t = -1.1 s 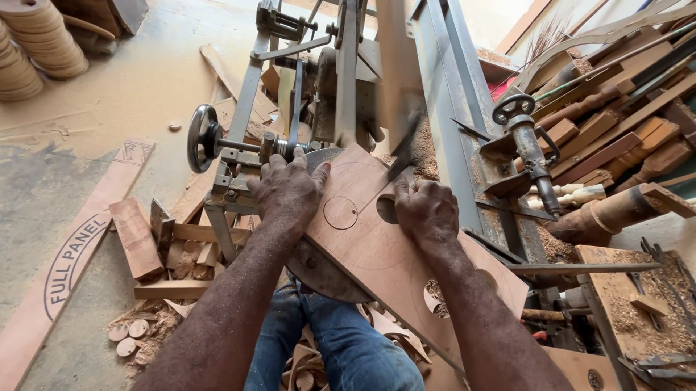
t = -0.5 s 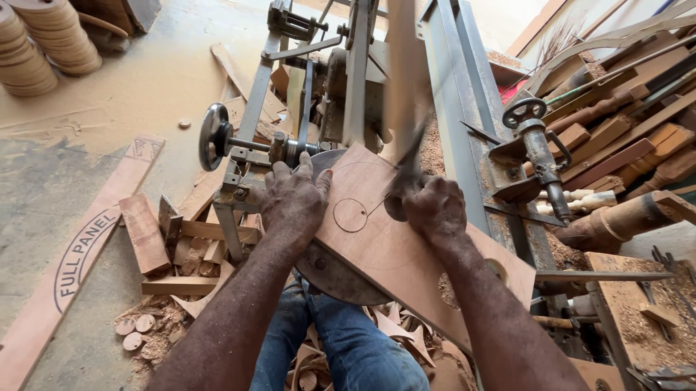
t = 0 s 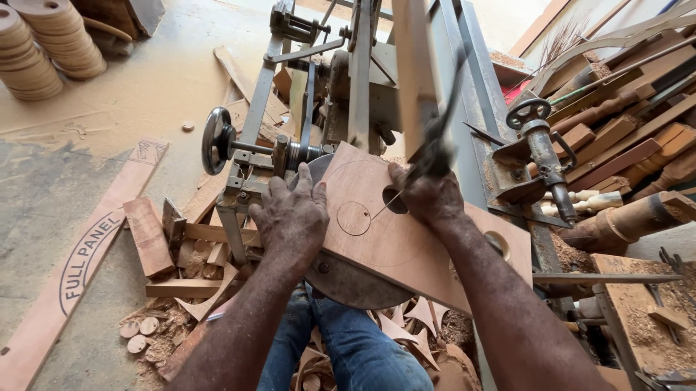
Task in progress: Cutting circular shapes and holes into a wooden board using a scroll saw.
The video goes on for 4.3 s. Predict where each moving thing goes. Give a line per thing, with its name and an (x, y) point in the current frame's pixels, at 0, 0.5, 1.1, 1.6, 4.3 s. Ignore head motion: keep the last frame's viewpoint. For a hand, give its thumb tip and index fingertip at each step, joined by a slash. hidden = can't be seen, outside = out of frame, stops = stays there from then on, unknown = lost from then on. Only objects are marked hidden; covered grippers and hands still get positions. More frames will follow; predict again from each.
wooden board with round holes: (415, 237) (421, 233) (406, 234) (395, 237) (455, 289)
small wooden disc: (353, 218) (357, 219) (359, 230) (384, 352) hidden
left hand: (322, 185)/(301, 168) (324, 187)/(305, 166) (374, 266)/(344, 219) (328, 311)/(314, 285) (377, 321)/(372, 313)
right hand: (403, 184)/(409, 183) (443, 161)/(456, 154) (520, 302)/(511, 297) (408, 262)/(395, 252) outside/(605, 389)

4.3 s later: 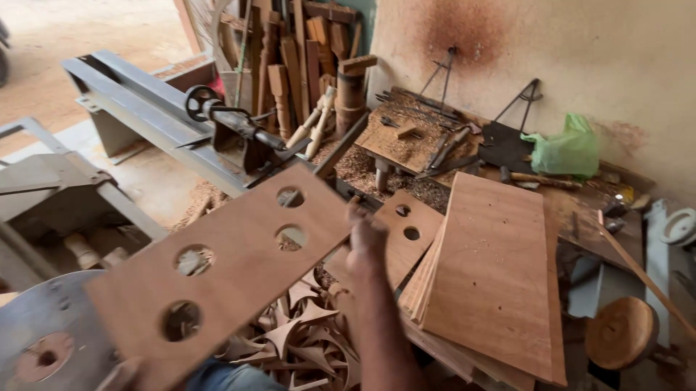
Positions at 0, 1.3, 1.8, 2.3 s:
wooden board with round holes: (226, 272) (372, 249) stops
plain rectangular wooden board: (495, 266) (490, 262) (402, 252) (316, 243)
left hand: (197, 365)/(194, 362) (422, 300)/(415, 307) unknown
right hand: (349, 207)/(347, 212) (463, 312)/(476, 313) unknown

